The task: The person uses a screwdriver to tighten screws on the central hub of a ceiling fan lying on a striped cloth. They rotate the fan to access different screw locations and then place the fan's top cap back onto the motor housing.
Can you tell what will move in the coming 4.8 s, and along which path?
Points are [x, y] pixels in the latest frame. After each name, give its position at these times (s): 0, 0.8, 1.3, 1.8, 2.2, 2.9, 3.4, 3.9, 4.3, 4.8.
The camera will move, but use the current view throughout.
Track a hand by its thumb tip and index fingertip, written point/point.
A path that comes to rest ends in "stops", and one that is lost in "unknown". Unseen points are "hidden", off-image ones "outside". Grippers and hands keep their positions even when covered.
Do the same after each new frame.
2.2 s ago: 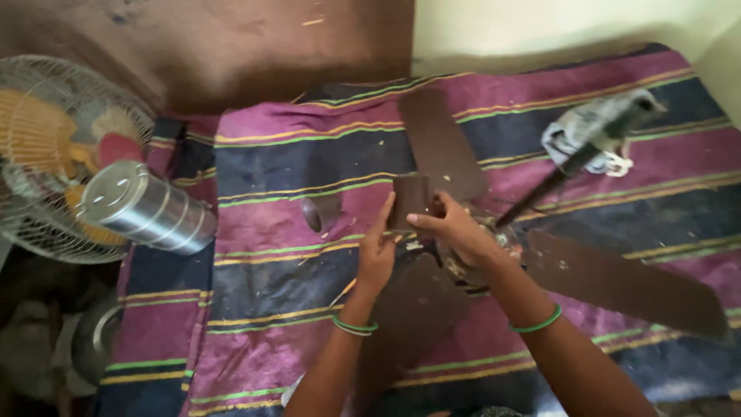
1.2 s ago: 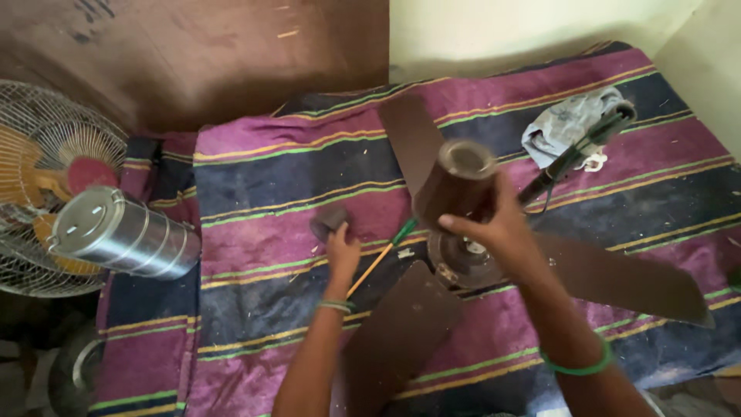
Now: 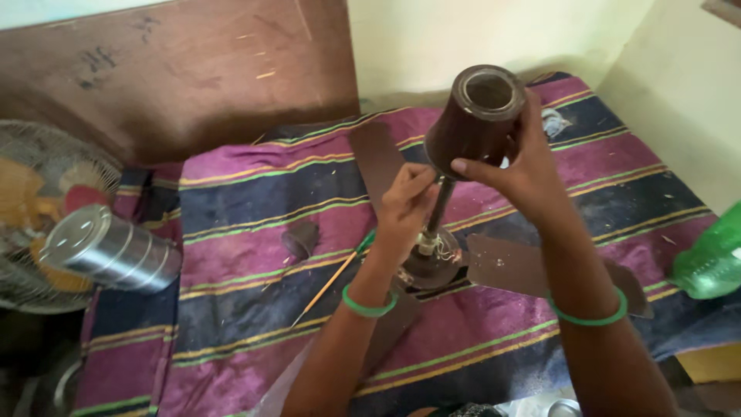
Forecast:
large brown bell-shaped fan canopy: [475, 123] [492, 79] [480, 92] [464, 117] [456, 142] [461, 107] [472, 64] [490, 18] [505, 27] [530, 33]
dark green fan wire: hidden [518, 186] [495, 201] [482, 196] [497, 174] [519, 143] [633, 75] [563, 9] [531, 189] [515, 170]
left hand: [434, 190]/[440, 176] [475, 96]/[457, 83] [481, 129]/[461, 114] [455, 168]/[410, 109] [469, 183]/[426, 132] [472, 116]/[454, 99] [472, 64]/[468, 52] [457, 2]/[505, 1] [469, 13]/[515, 17] [516, 27]/[501, 7]
right hand: [457, 168]/[499, 89] [477, 109]/[509, 46] [475, 128]/[500, 59] [452, 162]/[483, 78] [450, 197]/[500, 132] [564, 139]/[553, 128] outside [550, 80]/[556, 38] [507, 92]/[515, 65] [508, 48]/[504, 26]

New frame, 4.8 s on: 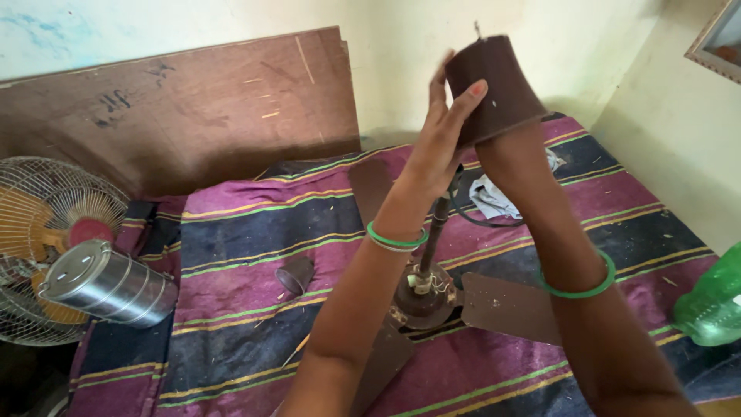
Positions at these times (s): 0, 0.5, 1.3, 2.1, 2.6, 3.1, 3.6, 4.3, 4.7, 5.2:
large brown bell-shaped fan canopy: [493, 90] [472, 115] [472, 125] [494, 105] [446, 134] [441, 145] [450, 148] [441, 156] [438, 170] [433, 186]
dark green fan wire: [477, 221] [434, 75] [413, 82] [417, 53] [318, 122] [337, 147] [357, 146] [398, 144] [400, 154] [433, 160]
left hand: [477, 86]/[468, 65] [424, 91]/[437, 86] [421, 83]/[426, 85] outside [164, 101]/[165, 96] [225, 157]/[189, 159] [441, 129]/[430, 117] [435, 156]/[413, 139] [425, 157]/[407, 152] [436, 177]/[421, 152]
right hand: [471, 105]/[466, 85] [456, 124]/[459, 113] [471, 130]/[465, 115] [556, 78]/[512, 73] [487, 115]/[464, 117] [483, 126]/[466, 127] [485, 127]/[465, 127] [476, 131]/[455, 132] [471, 154]/[450, 153] [464, 175]/[445, 171]

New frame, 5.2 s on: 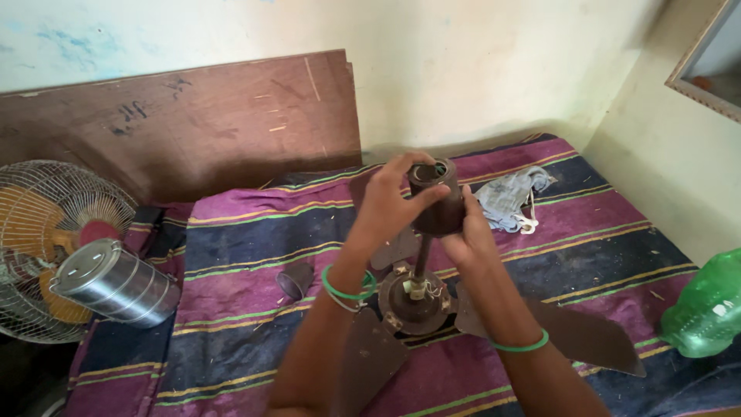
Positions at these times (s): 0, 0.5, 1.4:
large brown bell-shaped fan canopy: [437, 197] [446, 200] [426, 233]
dark green fan wire: [438, 170] [438, 178] [407, 176]
left hand: [440, 187]/[426, 164] [456, 201]/[435, 167] [394, 228]/[399, 227]
right hand: [467, 188]/[448, 184] [470, 211]/[491, 166] [414, 244]/[436, 203]

